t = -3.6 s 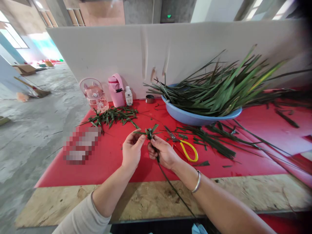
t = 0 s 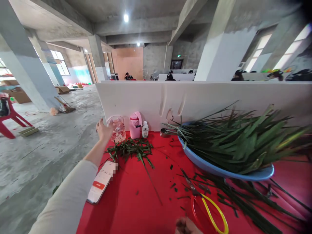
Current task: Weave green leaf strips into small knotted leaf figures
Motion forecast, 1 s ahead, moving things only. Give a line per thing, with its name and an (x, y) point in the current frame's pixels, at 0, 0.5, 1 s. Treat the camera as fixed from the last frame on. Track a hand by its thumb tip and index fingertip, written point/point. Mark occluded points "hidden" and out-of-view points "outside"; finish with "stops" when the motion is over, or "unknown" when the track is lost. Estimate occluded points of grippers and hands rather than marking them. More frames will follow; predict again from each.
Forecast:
clear pink water bottle with handle: (117, 130) (115, 130) (158, 180)
left hand: (112, 123)/(105, 120) (111, 118)/(111, 118) (152, 164)/(151, 161)

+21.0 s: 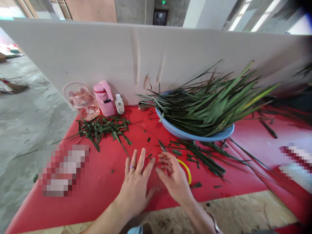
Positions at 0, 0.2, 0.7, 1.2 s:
red and yellow scissors: (176, 166) (172, 162) (183, 181) (181, 169)
left hand: (158, 185)/(154, 160) (151, 182)/(147, 160) (134, 166)/(126, 151) (131, 166)/(123, 153)
right hand: (158, 168)/(163, 154) (174, 168)/(172, 159) (194, 188)/(186, 182) (185, 179)/(179, 176)

